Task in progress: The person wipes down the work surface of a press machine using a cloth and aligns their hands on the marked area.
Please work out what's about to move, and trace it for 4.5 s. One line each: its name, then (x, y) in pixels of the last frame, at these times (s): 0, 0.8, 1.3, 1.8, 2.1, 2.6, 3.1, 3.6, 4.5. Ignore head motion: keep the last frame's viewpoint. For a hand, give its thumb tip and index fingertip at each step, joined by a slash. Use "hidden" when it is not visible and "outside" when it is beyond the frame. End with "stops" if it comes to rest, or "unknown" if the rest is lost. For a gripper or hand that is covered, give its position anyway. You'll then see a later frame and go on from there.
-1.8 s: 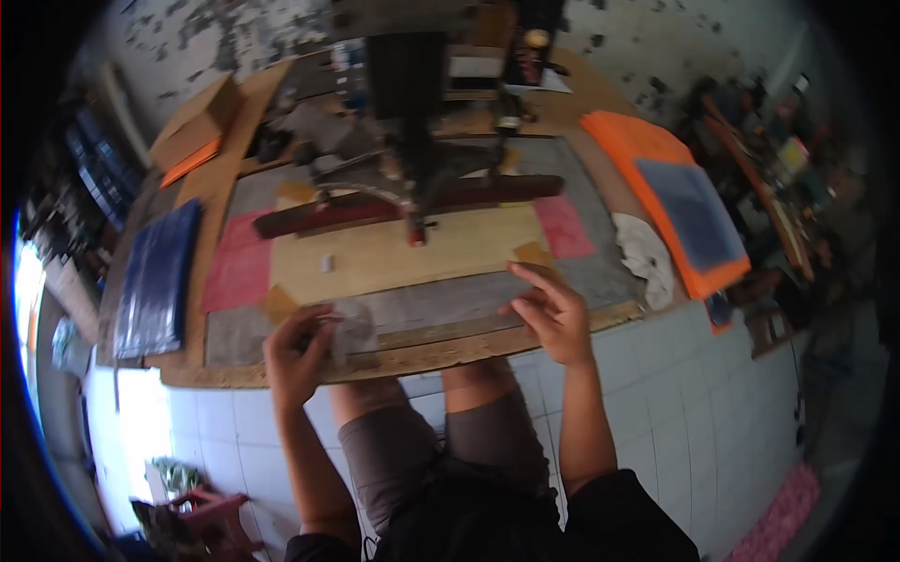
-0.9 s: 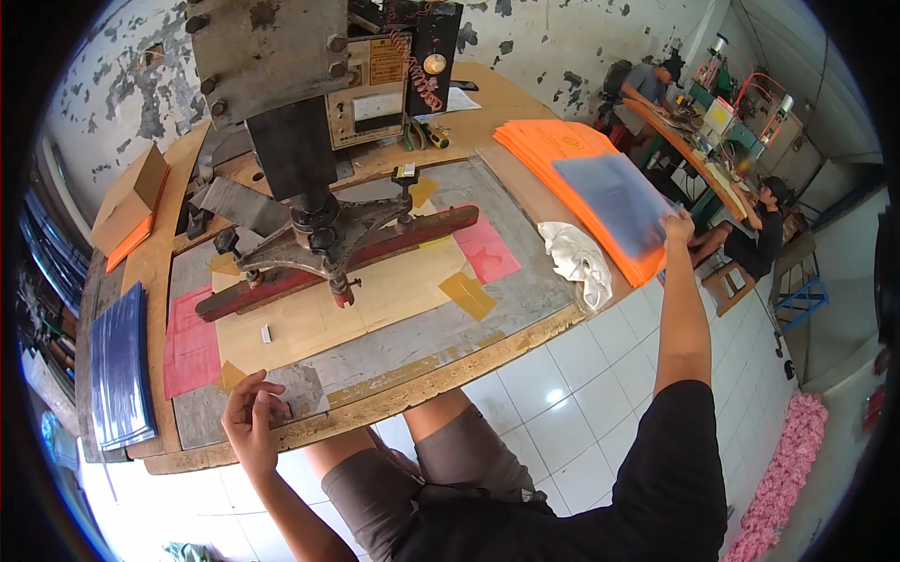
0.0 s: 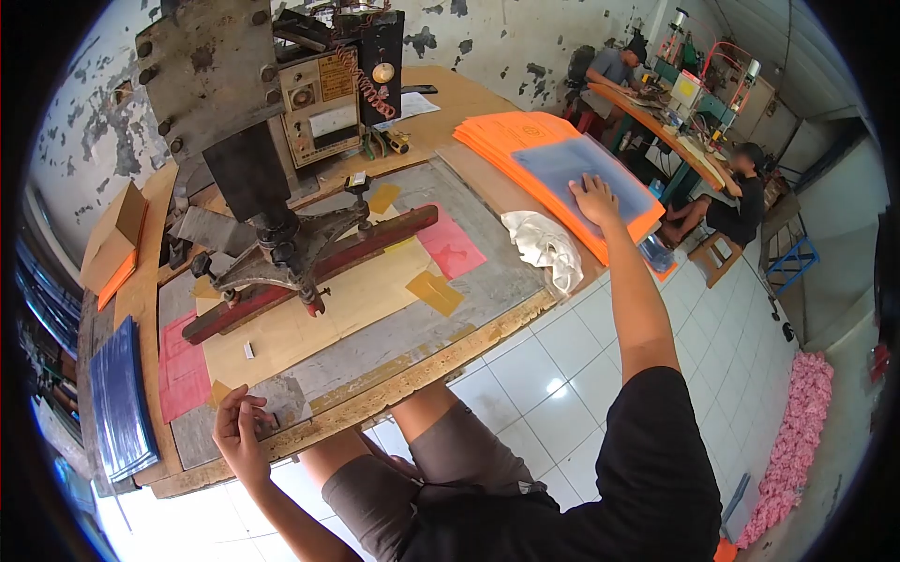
left hand: (241, 401)/(245, 387) (246, 400)/(250, 391) (246, 399)/(259, 398) (251, 399)/(263, 399) (248, 399)/(260, 396) (252, 400)/(264, 401) (252, 398)/(262, 394) (186, 407)/(178, 398) (144, 435)/(138, 436)
right hand: (568, 182)/(585, 173) (448, 267)/(454, 244) (453, 272)/(455, 266) (453, 274)/(458, 273) (451, 276)/(455, 273) (452, 274)/(455, 271) (363, 356)/(358, 342) (345, 377)/(335, 354) (343, 382)/(333, 355)

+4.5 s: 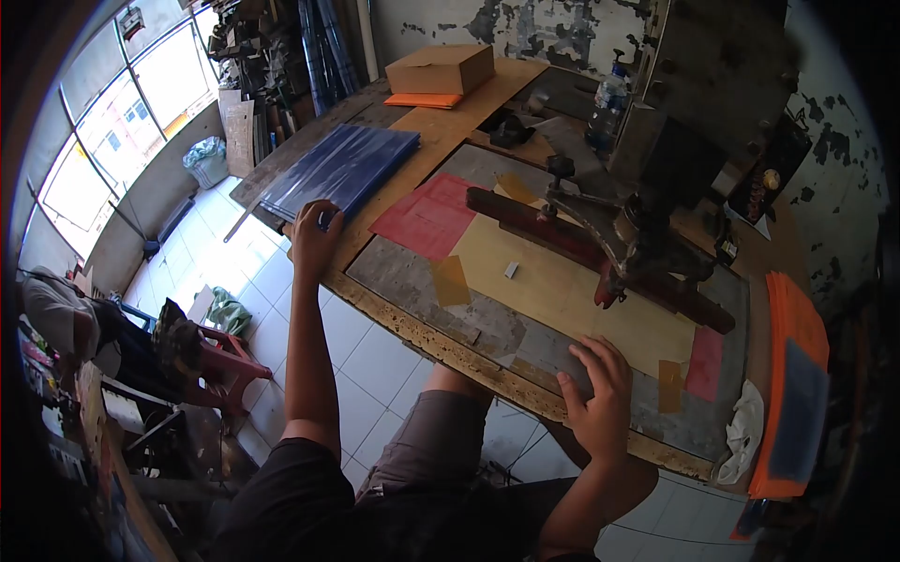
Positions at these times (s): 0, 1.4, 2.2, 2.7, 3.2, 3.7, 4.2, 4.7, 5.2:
left hand: (338, 215)/(331, 209) (335, 214)/(332, 209) (322, 205)/(323, 203) (333, 214)/(330, 209) (330, 215)/(330, 208) (305, 206)/(306, 203) (300, 206)/(303, 204) (298, 207)/(299, 200) (270, 171)/(275, 168)

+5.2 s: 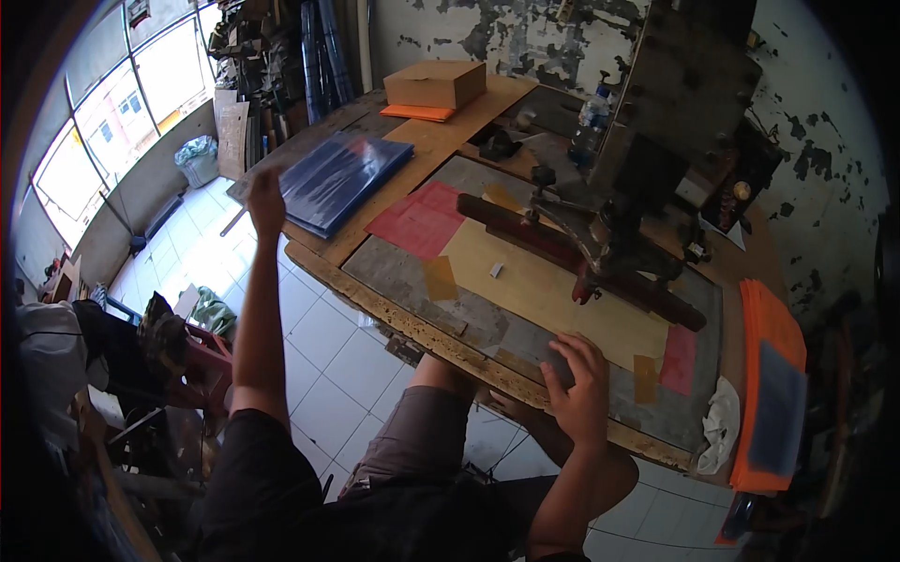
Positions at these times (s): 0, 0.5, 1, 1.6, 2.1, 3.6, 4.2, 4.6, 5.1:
white cloth: (719, 424) (719, 424) (719, 424) (719, 424) (708, 392) (557, 362) (656, 399) (625, 403) (613, 357)
clear plastic sheet: (335, 166) (394, 207) (510, 382) (576, 402) (572, 387) stops
left hand: (274, 169)/(278, 166) (371, 200)/(375, 191) (502, 499)/(511, 493) (508, 425)/(524, 389) (521, 435)/(539, 393) (522, 429)/(546, 401) (525, 427)/(554, 398) (532, 435)/(552, 389) (535, 372)/(551, 313)
right hand: (546, 365)/(556, 346) (525, 393)/(527, 370) (578, 401)/(577, 347) (651, 430)/(677, 400) (695, 408)/(713, 380) (555, 380)/(544, 351) (627, 415)/(638, 381) (593, 416)/(608, 381) (580, 371)/(592, 334)

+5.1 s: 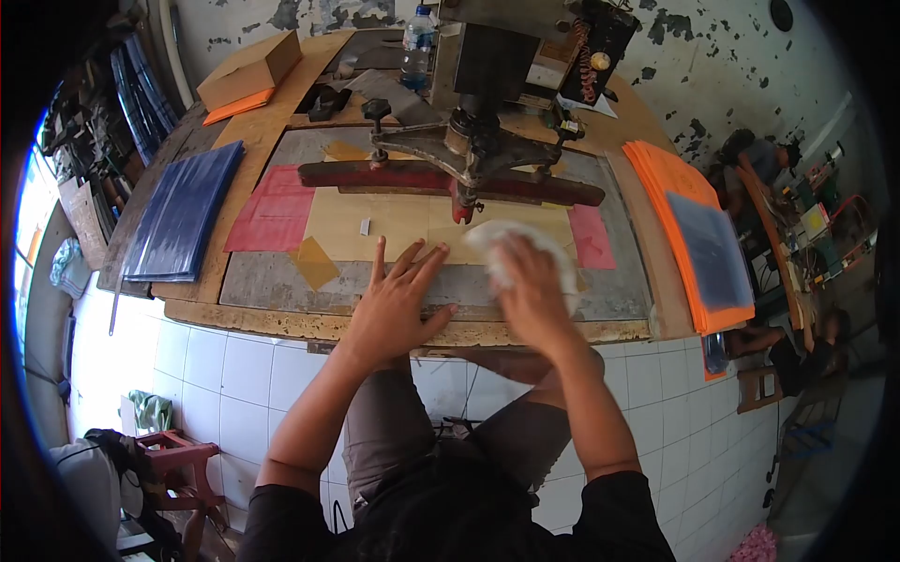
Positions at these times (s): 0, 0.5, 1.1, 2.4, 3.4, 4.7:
white cloth: (523, 263) (486, 295) (491, 310) (547, 289) (505, 328) (508, 307)
left hand: (451, 312)/(439, 246) (470, 328)/(427, 226) (465, 322)/(452, 261) (457, 312)/(448, 263) (455, 318)/(454, 270) (448, 312)/(462, 282)
right hand: (496, 290)/(491, 249) (478, 328)/(462, 290) (482, 352)/(462, 308) (527, 316)/(522, 274) (491, 366)/(471, 325) (490, 349)/(473, 303)

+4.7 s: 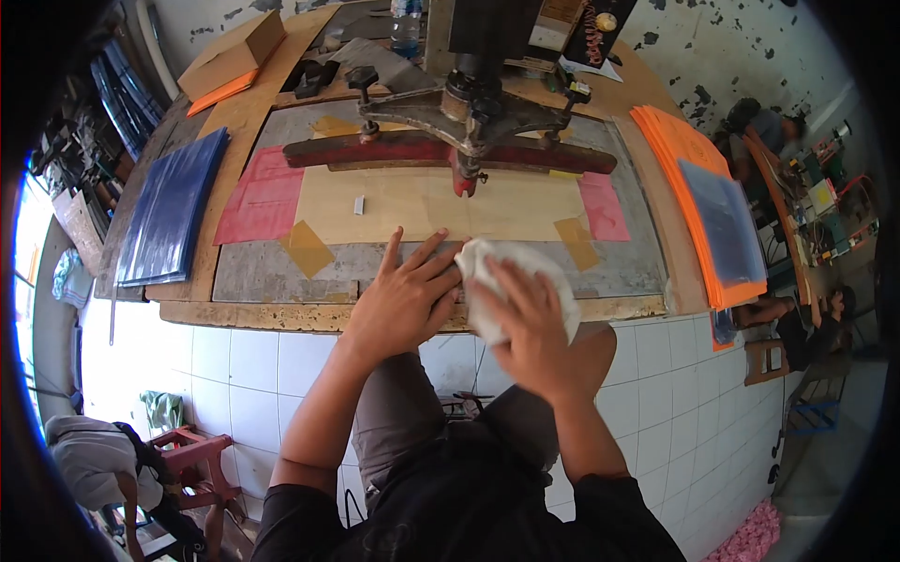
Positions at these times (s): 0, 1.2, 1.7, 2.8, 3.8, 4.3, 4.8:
white cloth: (517, 288) (568, 296) (565, 295) (607, 243) (546, 282) (599, 241) (572, 246)
left hand: (452, 294)/(467, 261) (454, 293)/(470, 254) (453, 292)/(471, 253) (454, 295)/(471, 256) (461, 316)/(479, 294) (465, 326)/(473, 299) (453, 357)/(451, 319)
right hand: (499, 331)/(480, 283) (546, 326)/(547, 288) (548, 325)/(548, 289) (571, 262)/(573, 224) (544, 315)/(525, 270) (561, 257)/(575, 218) (542, 271)/(545, 226)

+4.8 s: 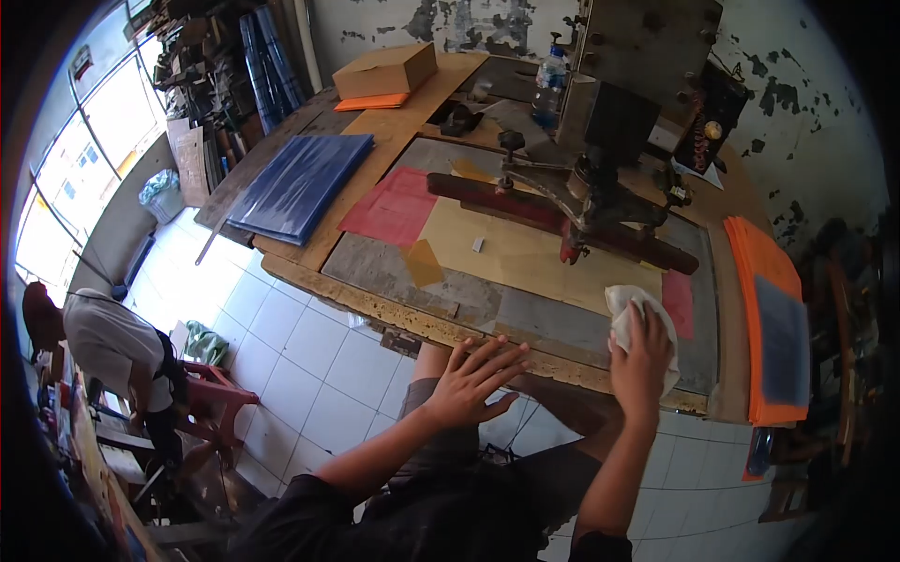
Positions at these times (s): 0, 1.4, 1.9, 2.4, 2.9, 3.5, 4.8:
white cloth: (643, 330) (564, 370) (604, 352) (617, 292) (634, 317) (630, 365) (731, 374)
clear plastic sheet: (548, 330) (548, 330) (548, 330) (548, 330) (548, 330) (548, 330) (565, 363)
left hand: (512, 396)/(524, 362) (515, 389)/(524, 361) (516, 385)/(523, 362) (513, 386)/(521, 364) (514, 387)/(521, 366) (512, 386)/(520, 367) (526, 421)/(522, 405)
right hand: (611, 346)/(625, 306) (551, 363)/(561, 326) (579, 347)/(594, 311) (587, 303)/(590, 266) (607, 340)/(610, 294) (608, 401)/(614, 362) (607, 435)/(611, 427)

